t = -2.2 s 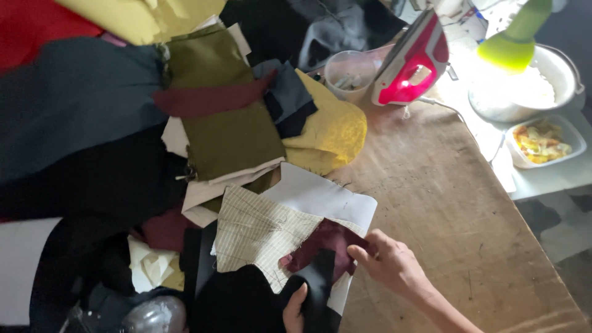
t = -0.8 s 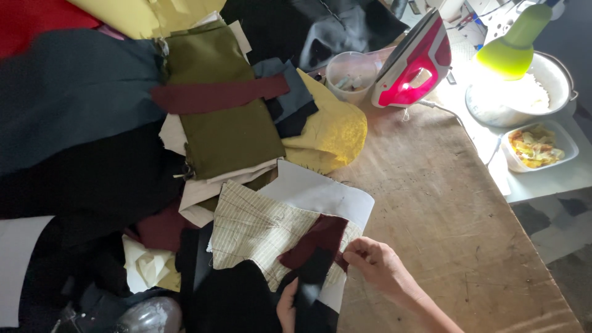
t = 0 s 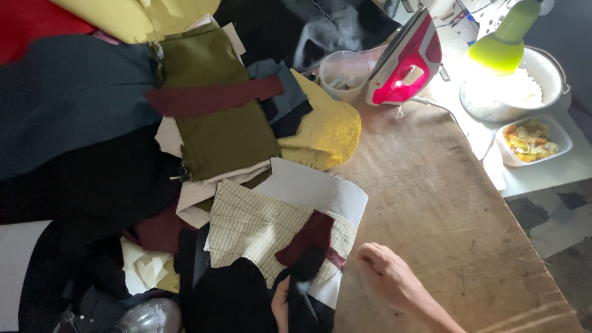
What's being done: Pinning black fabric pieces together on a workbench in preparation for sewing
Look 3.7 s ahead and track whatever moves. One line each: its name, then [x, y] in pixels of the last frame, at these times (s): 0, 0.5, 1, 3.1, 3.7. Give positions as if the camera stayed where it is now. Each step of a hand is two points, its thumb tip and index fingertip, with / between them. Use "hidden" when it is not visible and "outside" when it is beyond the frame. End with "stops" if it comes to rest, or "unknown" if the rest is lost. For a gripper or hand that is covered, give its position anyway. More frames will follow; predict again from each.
black fabric panel with checked interfacing: [248, 283] [257, 283] [297, 270] [302, 279] [350, 279]
left hand: [297, 293]/[294, 277] [305, 284]/[310, 275] [403, 325]/[392, 267] outside/[398, 319] outside/[401, 276]
right hand: [363, 261]/[365, 270] [353, 294]/[355, 298] [394, 294]/[391, 293] [325, 227]/[327, 221] outside/[582, 271]

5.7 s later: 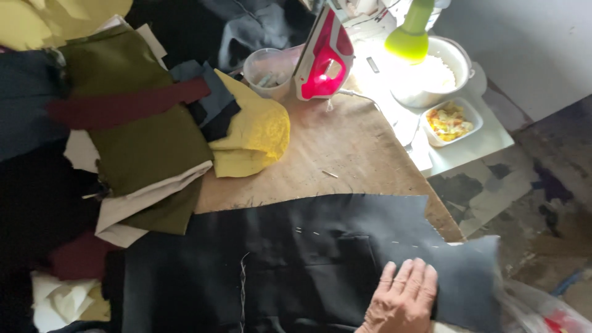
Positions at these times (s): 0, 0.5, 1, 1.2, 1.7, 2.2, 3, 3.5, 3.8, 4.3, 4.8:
black fabric panel with checked interfacing: [310, 273] [332, 269] [306, 264] [307, 266] [307, 269] [298, 271] [298, 265] [302, 265] stops
left hand: [427, 297]/[432, 272] [454, 297]/[456, 265] [371, 272]/[373, 246] [355, 262]/[355, 226] [353, 280]/[339, 227] [350, 280]/[336, 226] [349, 278]/[337, 224] [397, 287]/[397, 243] [402, 270]/[401, 241] [397, 290]/[406, 256] [367, 283]/[358, 235]

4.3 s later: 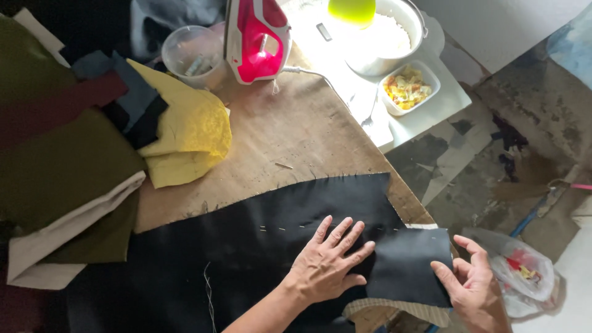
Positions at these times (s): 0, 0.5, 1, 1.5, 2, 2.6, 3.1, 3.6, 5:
black fabric panel with checked interfacing: [268, 268] [271, 268] [274, 274] [256, 292] [275, 268] [270, 288] [266, 290] [265, 277] [264, 275]
left hand: [367, 281]/[374, 245] [337, 278]/[323, 231] [325, 285]/[304, 234] [281, 293]/[252, 260] outside [312, 322]/[308, 319] outside/[286, 274] [269, 321]/[282, 278] [175, 286]/[137, 267]
right hand: [437, 266]/[454, 240] [445, 268]/[464, 239] [420, 248]/[427, 224] [322, 269]/[302, 236] [319, 274]/[301, 238] [342, 293]/[318, 259] [320, 233]/[314, 226] [310, 260]/[298, 233] [308, 271]/[293, 227]

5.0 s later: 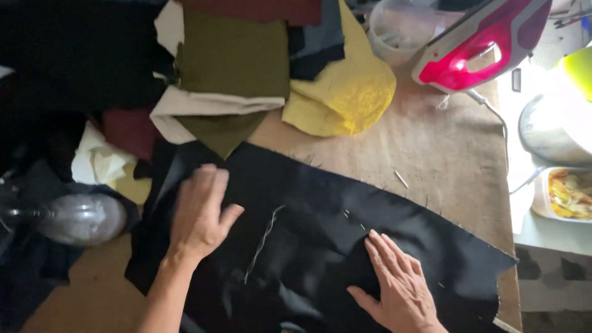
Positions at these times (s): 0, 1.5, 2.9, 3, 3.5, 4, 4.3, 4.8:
black fabric panel with checked interfacing: [313, 259] [327, 249] stops
left hand: [240, 209]/[226, 173] [338, 269]/[339, 212] [350, 282]/[361, 226] [351, 281]/[364, 224] [351, 285]/[389, 252] [351, 287]/[386, 239] [348, 283]/[374, 226] [346, 284]/[372, 225]
right hand: [351, 287]/[368, 240] [398, 302]/[420, 256] unknown

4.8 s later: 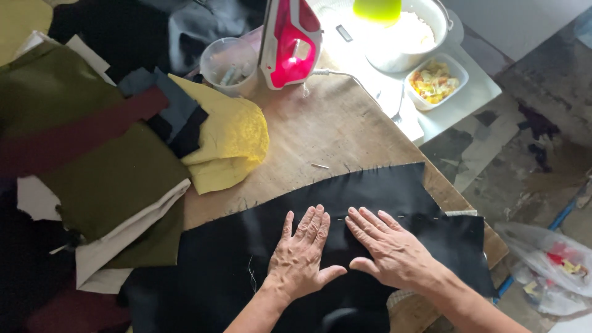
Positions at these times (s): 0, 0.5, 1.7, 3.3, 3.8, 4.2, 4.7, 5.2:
silver sewing pin: [320, 166] [320, 166] [320, 166] [320, 166] [320, 166] [320, 166] [335, 174] [351, 182]
left hand: [345, 271]/[327, 215] [340, 246]/[329, 213] [352, 211]/[362, 181] [336, 277]/[334, 232] [341, 268]/[330, 224] stops
right hand: [351, 263]/[347, 220] [362, 304]/[347, 288] [360, 309]/[352, 292] [350, 328]/[356, 291] unknown

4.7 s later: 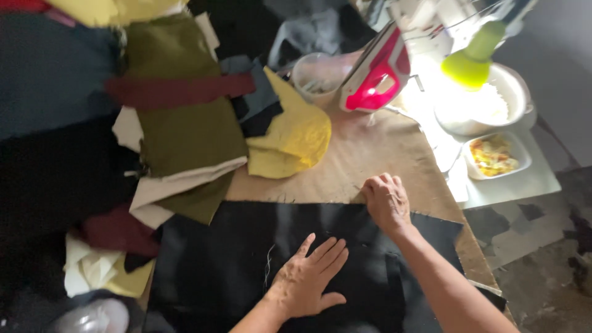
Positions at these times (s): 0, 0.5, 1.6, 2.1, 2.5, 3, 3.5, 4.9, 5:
silver sewing pin: [369, 203] [379, 219] [388, 268] [354, 266] [352, 267] stops
left hand: [345, 299]/[345, 252] [344, 298]/[345, 251] [343, 301]/[344, 251] [343, 300]/[344, 250] [341, 300]/[343, 250] [336, 299]/[335, 258] [332, 295]/[330, 266] [341, 304]/[347, 259] [341, 307]/[348, 260]
right hand: [365, 188]/[366, 190] [381, 208]/[375, 197] [392, 272]/[394, 271] [362, 267]/[362, 268] [363, 270]/[362, 277] [359, 266]/[359, 272] [354, 265]/[354, 273] [403, 282]/[408, 263] [421, 292]/[428, 274]

